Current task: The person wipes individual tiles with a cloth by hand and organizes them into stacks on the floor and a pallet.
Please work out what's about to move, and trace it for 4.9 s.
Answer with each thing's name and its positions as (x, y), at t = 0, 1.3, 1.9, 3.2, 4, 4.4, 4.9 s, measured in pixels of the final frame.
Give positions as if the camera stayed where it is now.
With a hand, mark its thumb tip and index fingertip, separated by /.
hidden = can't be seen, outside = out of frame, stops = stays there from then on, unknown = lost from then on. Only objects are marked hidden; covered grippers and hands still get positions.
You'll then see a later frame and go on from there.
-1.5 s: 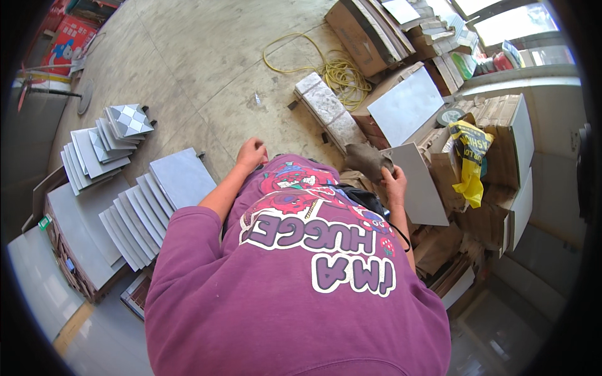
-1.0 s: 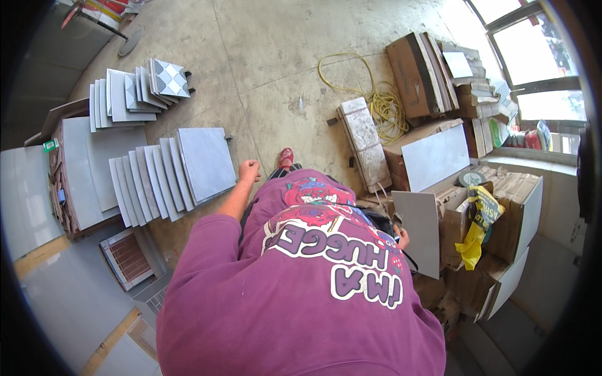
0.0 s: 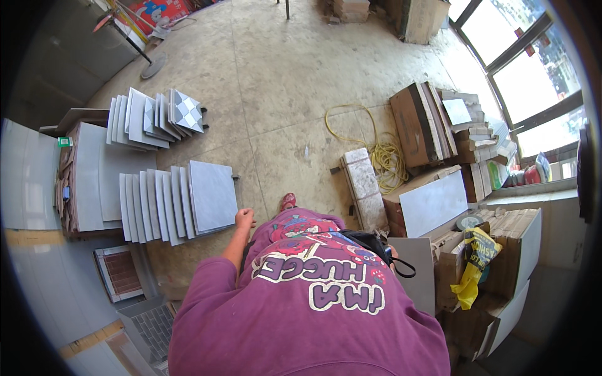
dirty olive-brown cloth: hidden hidden (342, 188) (328, 114) (283, 76) (267, 67) (249, 45)
left hand: (252, 210)/(252, 210) (242, 212)/(243, 214) (220, 214)/(221, 214) (223, 183)/(225, 185) (195, 137)/(197, 138) (205, 144)/(208, 146) (190, 106)/(192, 108)
right hand: (383, 244)/(382, 245) (375, 224)/(374, 227) (362, 190)/(364, 193) (336, 111)/(342, 116) (296, 67)/(300, 71) (279, 54)/(284, 56) (259, 34)/(263, 36)

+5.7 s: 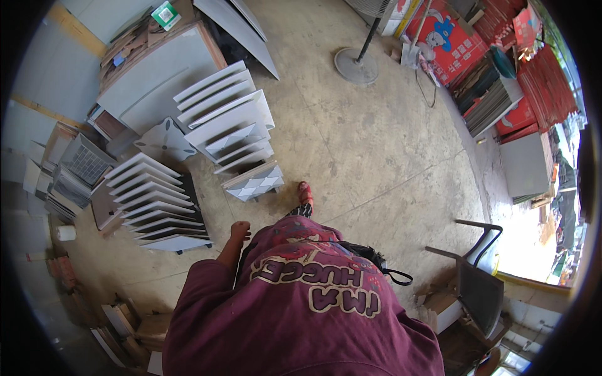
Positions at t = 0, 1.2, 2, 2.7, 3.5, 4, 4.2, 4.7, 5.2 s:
dirty olive-brown cloth: hidden (397, 139) (387, 94) (335, 49) (312, 22) (279, 1) outside outside outside
left hand: (249, 223)/(249, 224) (287, 159)/(286, 162) (272, 120)/(272, 122) (239, 51)/(232, 51) (205, 5)/(192, 1) (207, 5)/(194, 1) (211, 4)/outside outside outside
right hand: (378, 258)/(376, 266) (408, 141)/(409, 148) (389, 95)/(392, 100) (347, 40)/(348, 44) (320, 14)/(323, 17) outside outside outside outside

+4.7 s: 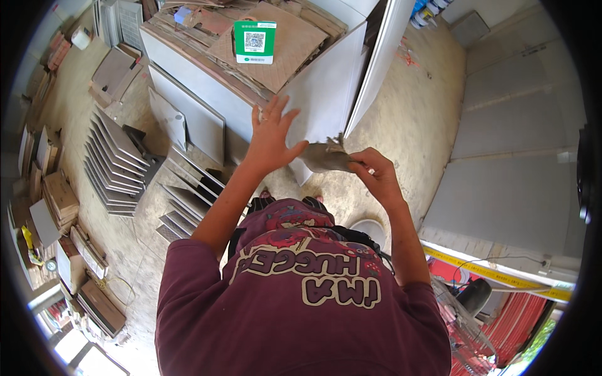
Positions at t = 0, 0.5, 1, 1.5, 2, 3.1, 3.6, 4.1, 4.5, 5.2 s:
dirty olive-brown cloth: (325, 157) (333, 154) (349, 151) (355, 161) (361, 133) (333, 129) (334, 134) (298, 90) (299, 101) (295, 104)
left hand: (301, 141)/(299, 111) (339, 160)/(341, 146) (354, 154)/(351, 151) (362, 162)/(358, 158) (355, 145)/(352, 139) (321, 126)/(318, 122) (314, 124)/(310, 121) (257, 91)/(247, 84) (281, 112)/(272, 92) (273, 112)/(270, 96)
right hand: (352, 166)/(351, 159) (356, 155)/(353, 147) (367, 152)/(367, 142) (376, 151)/(378, 146) (393, 122)/(397, 118) (359, 130)/(357, 115) (368, 122)/(364, 114) (338, 51)/(340, 37) (304, 91)/(303, 69) (305, 95)/(301, 69)

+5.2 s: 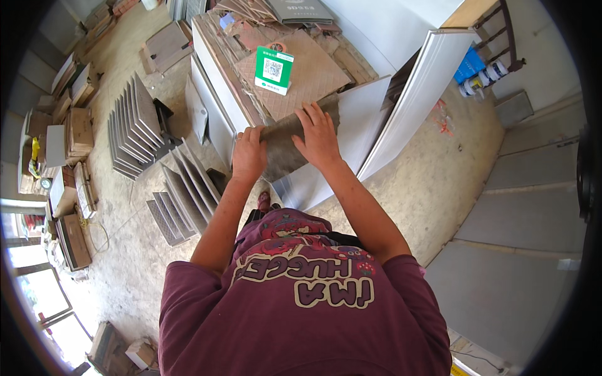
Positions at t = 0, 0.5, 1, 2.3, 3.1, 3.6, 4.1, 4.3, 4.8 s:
small reddish-brown tile: hidden hidden hidden (268, 8) (265, 7) (263, 14) (260, 13) (256, 13) (249, 12)
left hand: (262, 143)/(263, 128) (260, 141)/(261, 128) (265, 144)/(263, 129) (273, 25)/(277, 31) (276, 20)/(275, 27) (253, 16)/(254, 24) (249, 16)/(254, 21) (241, 16)/(248, 20) (229, 12)/(236, 17)
right hand: (297, 136)/(300, 110) (295, 138)/(297, 109) (299, 139)/(299, 111) (309, 33)/(306, 37) (302, 19)/(301, 25) (308, 22)/(307, 27) (308, 29)/(305, 36) (307, 33)/(302, 39) (307, 36)/(303, 41)

